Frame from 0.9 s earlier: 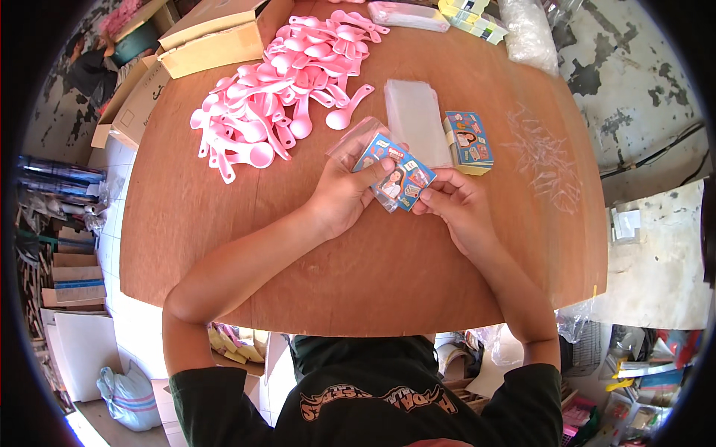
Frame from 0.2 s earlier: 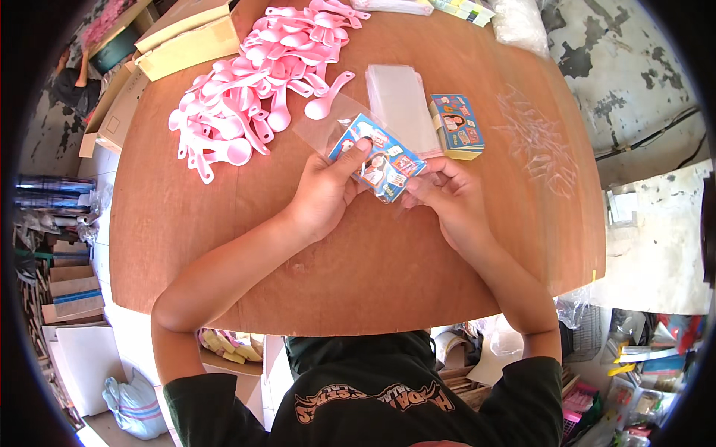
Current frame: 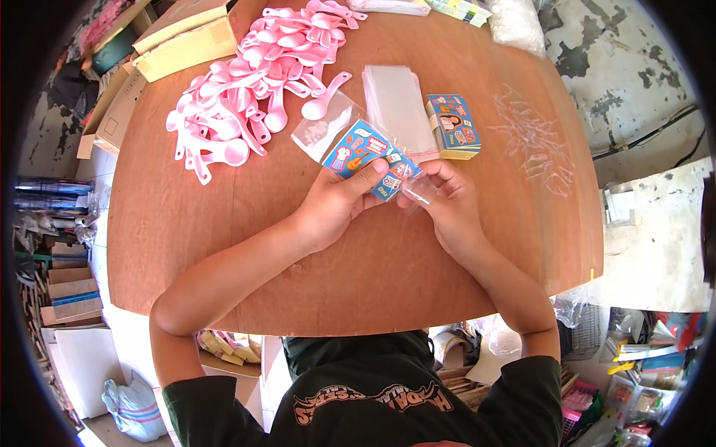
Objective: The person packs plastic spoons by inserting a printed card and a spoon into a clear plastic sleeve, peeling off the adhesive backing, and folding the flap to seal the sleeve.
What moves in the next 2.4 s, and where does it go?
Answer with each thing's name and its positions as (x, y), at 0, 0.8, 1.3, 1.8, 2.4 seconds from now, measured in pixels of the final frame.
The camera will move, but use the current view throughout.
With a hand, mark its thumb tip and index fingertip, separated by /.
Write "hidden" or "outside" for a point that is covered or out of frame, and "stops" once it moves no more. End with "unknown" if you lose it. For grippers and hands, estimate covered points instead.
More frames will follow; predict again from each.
blue printed card: (370, 160) (371, 169) (363, 164) (366, 169) (335, 140)
clear plastic sleeve: (358, 151) (368, 167) (370, 194) (366, 200) (346, 171)
pink plastic spoon: (324, 97) (324, 97) (324, 97) (335, 96) (436, 233)
left hand: (382, 156)/(397, 152) (384, 164)/(404, 158) (367, 154)/(387, 138) (377, 169)/(397, 149) (335, 121)/(372, 127)
right hand: (406, 186)/(407, 182) (401, 190)/(400, 193) (386, 222)/(381, 217) (357, 83)/(349, 74) (462, 264)/(458, 270)

